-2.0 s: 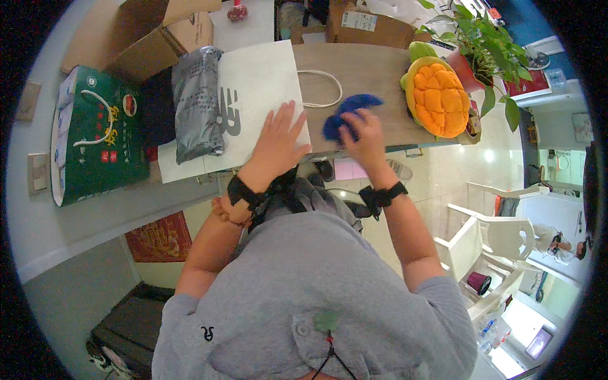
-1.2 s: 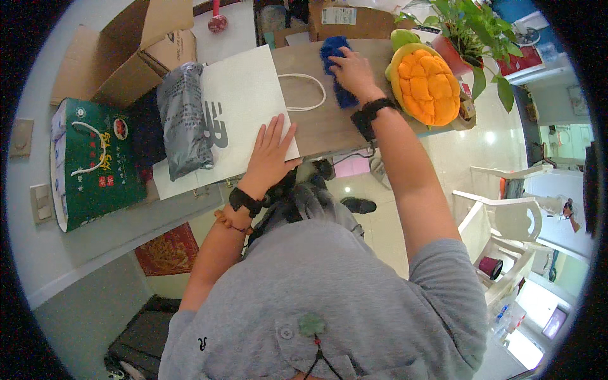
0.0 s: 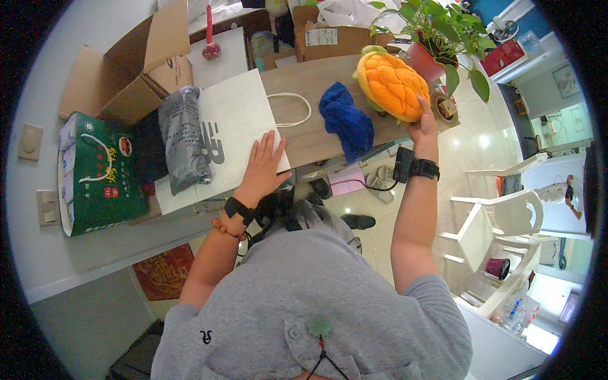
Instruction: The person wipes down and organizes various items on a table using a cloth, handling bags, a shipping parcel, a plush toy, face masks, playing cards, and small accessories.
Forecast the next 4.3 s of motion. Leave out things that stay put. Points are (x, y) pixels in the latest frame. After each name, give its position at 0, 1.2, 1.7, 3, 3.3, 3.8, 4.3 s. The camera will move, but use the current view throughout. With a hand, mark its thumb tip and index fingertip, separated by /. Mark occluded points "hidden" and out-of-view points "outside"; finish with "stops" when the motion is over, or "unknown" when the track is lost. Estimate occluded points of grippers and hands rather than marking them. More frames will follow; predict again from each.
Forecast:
blue cloth: (347, 121) (329, 119) (318, 96) (299, 111) stops
orange and green turtle plush: (392, 85) (266, 137) (265, 137) (239, 122) (253, 110) (240, 119) (235, 115)
left hand: (289, 174)/(283, 138) (248, 147)/(247, 121) (247, 155)/(245, 127) (224, 135)/(204, 121) (191, 136)/(167, 121) (213, 150)/(215, 133) (230, 154)/(214, 149)
right hand: (417, 95)/(414, 91) (328, 119)/(324, 101) (318, 92)/(311, 79) (250, 119)/(263, 96) (286, 86)/(269, 64) (276, 73)/(277, 54) (253, 119)/(267, 86)

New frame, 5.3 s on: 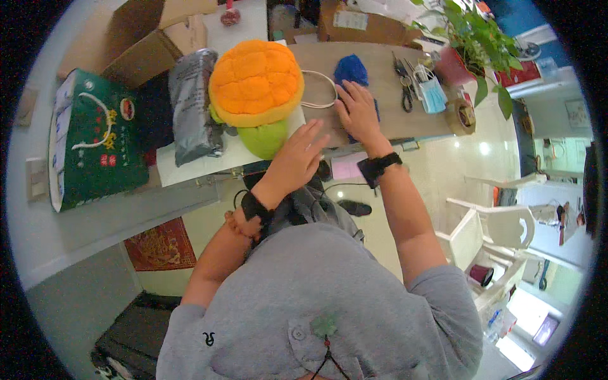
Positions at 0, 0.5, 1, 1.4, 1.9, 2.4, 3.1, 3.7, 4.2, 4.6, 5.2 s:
blue cloth: (354, 84) (358, 98) (364, 106) (386, 107) (391, 82) (387, 63) (423, 96) stops
bunch of keys with black fob: (404, 82) (404, 82) (404, 82) (404, 82) (404, 82) (404, 82) (404, 82) (403, 75) (377, 87) (337, 125) (338, 113)
left hand: (319, 159)/(328, 135) (314, 150)/(321, 129) (317, 148)/(326, 127) (315, 146)/(323, 126) (341, 137)/(338, 116) (342, 136)/(340, 114) (351, 126)/(343, 102) (384, 95)/(381, 66) (381, 86)/(373, 67) (344, 99)/(345, 89) (330, 118)/(325, 101)
right hand: (340, 102)/(341, 84) (352, 120)/(352, 104) (363, 118)/(365, 105) (379, 111)/(383, 102) (355, 73)/(362, 59) (346, 58)/(342, 47) (373, 106)/(370, 89) (402, 77)/(404, 74) (387, 68)/(387, 59) (367, 98)/(367, 93) (342, 122)/(335, 114)

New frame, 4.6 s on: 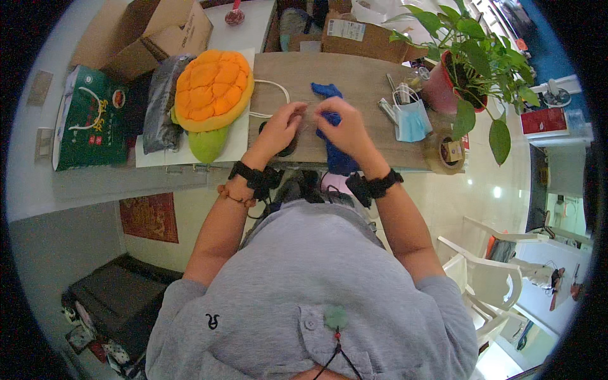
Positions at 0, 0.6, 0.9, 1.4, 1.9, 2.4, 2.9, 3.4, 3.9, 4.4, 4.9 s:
bunch of keys with black fob: (288, 141) (277, 130) (274, 128) (269, 113) (271, 110) (276, 71) (273, 76) stops
silver nail clipper: (388, 110) (388, 110) (388, 110) (388, 110) (388, 110) (388, 110) (388, 110) (388, 110) (387, 107) (333, 89) (293, 74)
left hand: (301, 114)/(305, 104) (269, 133)/(271, 115) (271, 125)/(271, 120) (257, 102)/(254, 105) (265, 92)/(267, 90) (278, 82)/(270, 68) (277, 109)/(265, 85) (273, 113)/(264, 91) (333, 122)/(339, 98) (336, 108)/(333, 90) (292, 113)/(292, 93)
right hand: (316, 117)/(316, 111) (282, 139)/(279, 129) (283, 124)/(279, 116) (285, 129)/(285, 112) (278, 115)/(277, 90) (279, 61)/(288, 59) (276, 80)/(283, 75) (272, 87)/(281, 80) (384, 112)/(391, 107) (338, 88)/(334, 83) (290, 70)/(294, 70)

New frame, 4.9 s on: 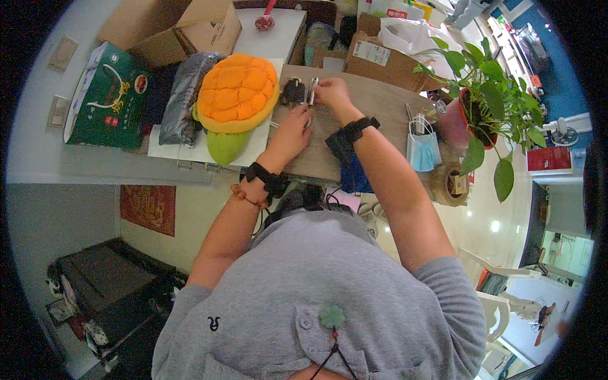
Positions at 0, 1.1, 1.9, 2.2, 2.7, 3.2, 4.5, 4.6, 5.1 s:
light blue face masks: (424, 152) (422, 140) (368, 164) (365, 163) (344, 140) (335, 144) (327, 150) (331, 148) (321, 156)
slim metal tool: (409, 112) (409, 112) (379, 128) (373, 131) (367, 125) (367, 114) (332, 122) stops
left hand: (307, 129)/(309, 110) (357, 152)/(366, 133) (352, 163)/(362, 157) (343, 159)/(356, 155) (324, 132)/(336, 123) (306, 138)/(316, 129) (320, 114)/(326, 114) (325, 119)/(330, 119) (330, 112)/(331, 103)
right hand: (309, 86)/(313, 86) (421, 157)/(430, 143) (389, 140)/(389, 130) (386, 131)/(383, 126) (384, 133)/(379, 128) (383, 116)/(379, 112) (346, 130)/(341, 123) (341, 130)/(335, 125) (337, 123)/(330, 118)

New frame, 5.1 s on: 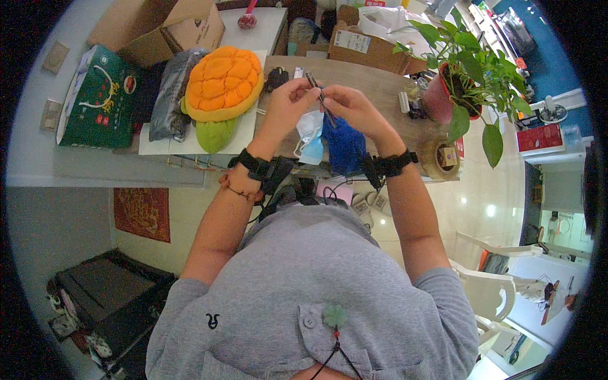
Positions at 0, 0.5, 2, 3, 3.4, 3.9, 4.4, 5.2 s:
blue cloth: (345, 142) (345, 142) (345, 142) (343, 117) (373, 133) (367, 136) stops
light blue face masks: (310, 136) (302, 164) (318, 153) (327, 144) (327, 144) (327, 144) (324, 143) (337, 136)
slim metal tool: (320, 98) (327, 78) (305, 81) stops
small white rectangular box: (404, 102) (404, 102) (404, 99) (322, 87) (328, 110) (317, 79) (312, 76) (312, 76)
small black clip-like accessory: (416, 109) (416, 109) (416, 109) (416, 109) (416, 109) (416, 109) (416, 109) (365, 85)
left hand: (316, 92)/(317, 84) (316, 137)/(321, 126) (332, 124)/(332, 114) (319, 96)/(316, 86) (325, 119)/(318, 107) (322, 133)/(319, 107) (315, 141)/(317, 117) (330, 131)/(335, 111)
right hand: (324, 103)/(316, 99) (334, 79)/(334, 75) (398, 104)/(409, 104) (340, 115)/(345, 104) (397, 114)/(397, 105) (309, 78)/(314, 73) (377, 81)/(382, 77) (360, 96)/(372, 83)

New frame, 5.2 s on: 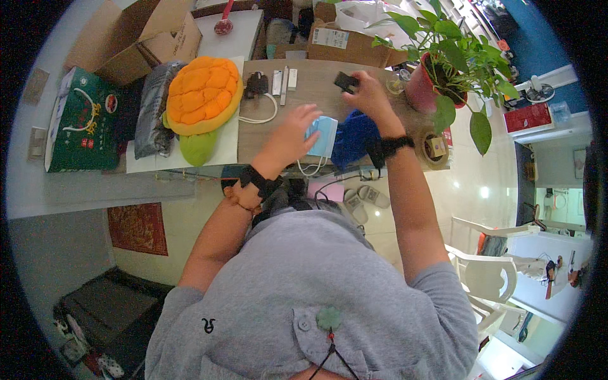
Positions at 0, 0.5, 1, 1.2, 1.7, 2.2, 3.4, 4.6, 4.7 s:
light blue face masks: (321, 137) (306, 138) (306, 121) (308, 120) (311, 125) stops
small black clip-like accessory: (346, 83) (310, 75) stops
playing card box: (436, 146) (436, 146) (436, 146) (435, 145) (430, 147) (339, 127) (280, 113) stops
roll of packing tape: (432, 148) (432, 148) (432, 148) (432, 148) (432, 148) (432, 148) (367, 85) (342, 77) (342, 77)
left hand: (314, 133)/(318, 111) (305, 150)/(312, 130) (302, 134)/(306, 114) (303, 134)/(306, 114) (321, 135)/(322, 108) (338, 147)/(333, 122) (286, 124)/(276, 112) stops
right hand: (342, 94)/(353, 79) (314, 84)/(324, 67) (375, 134)/(381, 122) (421, 145)/(439, 140) (434, 147)/(445, 142) (398, 127)/(405, 119) (381, 96)/(383, 83) (372, 104)/(380, 89) (373, 107)/(379, 94)

